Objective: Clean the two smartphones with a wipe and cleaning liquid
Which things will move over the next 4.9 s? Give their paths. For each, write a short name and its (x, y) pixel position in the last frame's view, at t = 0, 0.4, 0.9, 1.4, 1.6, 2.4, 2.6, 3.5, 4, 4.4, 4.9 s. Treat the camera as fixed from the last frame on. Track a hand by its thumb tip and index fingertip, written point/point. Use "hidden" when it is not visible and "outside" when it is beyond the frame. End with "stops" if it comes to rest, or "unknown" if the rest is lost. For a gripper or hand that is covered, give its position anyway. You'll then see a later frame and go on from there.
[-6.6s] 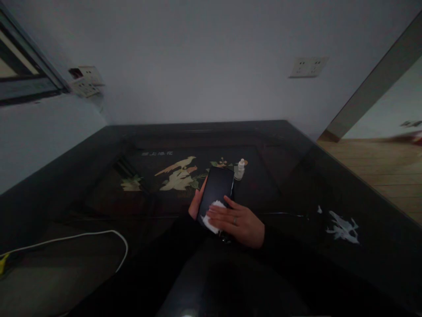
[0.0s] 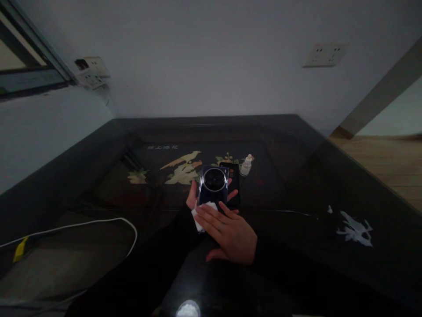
blue smartphone with round camera: (212, 198) (212, 199) (213, 198) (213, 198) (212, 198) (212, 200) (213, 200) (218, 216) (217, 217) (218, 212) (218, 207)
folded white wipe: (204, 216) (211, 202) (219, 208) (212, 227) (225, 216) (226, 198) (229, 196) (224, 179) (224, 177) (223, 199) (225, 182)
left hand: (194, 180)/(221, 176) (194, 181)/(220, 176) (196, 181)/(223, 177) (197, 180)/(223, 176) (199, 182)/(225, 178) (201, 183)/(225, 181) (200, 183)/(224, 181) (210, 189)/(236, 202) (205, 185)/(235, 194) unknown
right hand: (205, 261)/(197, 216) (208, 240)/(205, 200) (217, 246)/(211, 209) (217, 268)/(204, 232) (229, 246)/(219, 218) (225, 224)/(219, 198) (230, 219)/(222, 197) (233, 192)/(218, 179) (228, 197)/(219, 177) (226, 231)/(214, 208) (220, 214)/(215, 187)

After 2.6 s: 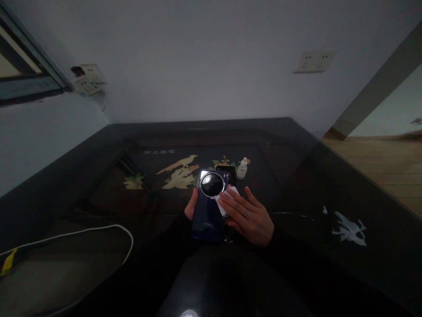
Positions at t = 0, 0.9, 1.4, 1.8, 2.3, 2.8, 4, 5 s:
blue smartphone with round camera: (210, 204) (215, 220) (214, 221) (215, 217) (215, 212) hidden (217, 212) hidden
folded white wipe: (226, 200) (220, 183) (221, 181) (219, 203) (221, 186) (222, 184) (226, 185) (233, 197)
left hand: (197, 188)/(221, 185) (206, 194)/(232, 206) (202, 190)/(232, 198) unknown
right hand: (227, 223)/(219, 201) (229, 196)/(215, 183) (225, 201)/(215, 181) (224, 236)/(211, 213) (217, 218)/(211, 191) (215, 215)/(211, 189) (227, 205)/(219, 185) (243, 208)/(227, 203)

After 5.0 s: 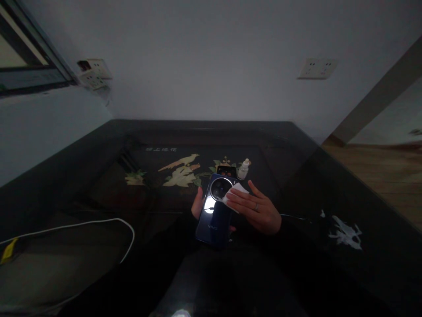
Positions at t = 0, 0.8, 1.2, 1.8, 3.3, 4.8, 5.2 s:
folded white wipe: (235, 196) (249, 184) (232, 181) (219, 221) (221, 227) (221, 216) (221, 209)
right hand: (244, 208)/(229, 202) (253, 191)/(248, 180) (239, 189)/(226, 181) (229, 234)/(214, 232) (234, 241)/(217, 235) (236, 229)/(220, 222) (227, 229)/(213, 226)

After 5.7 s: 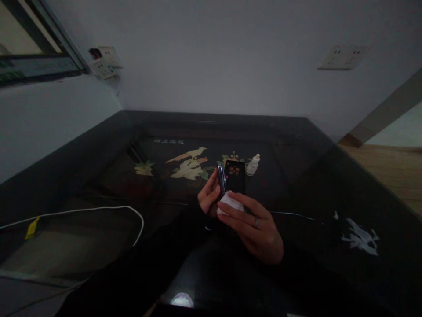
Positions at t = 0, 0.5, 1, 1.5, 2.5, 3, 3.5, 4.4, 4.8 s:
blue smartphone with round camera: (223, 195) (217, 197) (213, 197) (214, 185) (236, 214) (232, 218) (212, 185) (204, 180) (215, 182)
folded white wipe: (229, 206) (223, 226) (224, 216) (244, 196) (245, 179) (233, 181) (227, 229) (254, 205) (260, 179)
left hand: (220, 186)/(220, 172) (212, 180)/(221, 178) (205, 176)/(223, 179) (211, 175)/(216, 168) (242, 221)/(242, 192) (240, 221)/(240, 191) (207, 177)/(219, 172) (202, 173)/(207, 165) (213, 177)/(215, 168)
right hand: (235, 223)/(219, 217) (229, 246)/(217, 243) (232, 234)/(220, 231) (255, 208)/(241, 195) (252, 180)/(239, 179) (237, 185)/(229, 182) (235, 227)/(228, 220) (249, 195)/(249, 191) (261, 183)/(253, 179)

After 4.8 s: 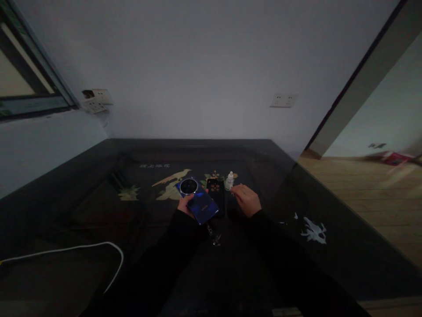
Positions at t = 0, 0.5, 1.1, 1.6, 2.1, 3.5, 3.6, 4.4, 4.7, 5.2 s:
blue smartphone with round camera: (197, 199) (200, 201) (210, 205) (244, 204) (234, 212) (223, 186) (221, 187) (211, 190) (212, 192) (204, 191)
black phone case with charm: (216, 195) (216, 195) (216, 195) (215, 198) (207, 193) (202, 190) (202, 190) (210, 193) (212, 194) (203, 192)
left hand: (195, 194)/(197, 187) (199, 196)/(201, 188) (200, 184)/(211, 181) (208, 198)/(205, 187) (201, 192)/(200, 186) (200, 191)/(199, 183) (200, 191)/(200, 182) (213, 203)/(203, 187) (214, 203)/(206, 188) (204, 196)/(199, 187)
right hand: (236, 196)/(230, 193) (233, 208)/(227, 197) (212, 201)/(217, 182) (249, 189)/(245, 186) (237, 198)/(237, 189) (220, 183)/(226, 165) (219, 184)/(225, 165) (211, 194)/(219, 170) (215, 191)/(222, 171) (214, 198)/(214, 187)

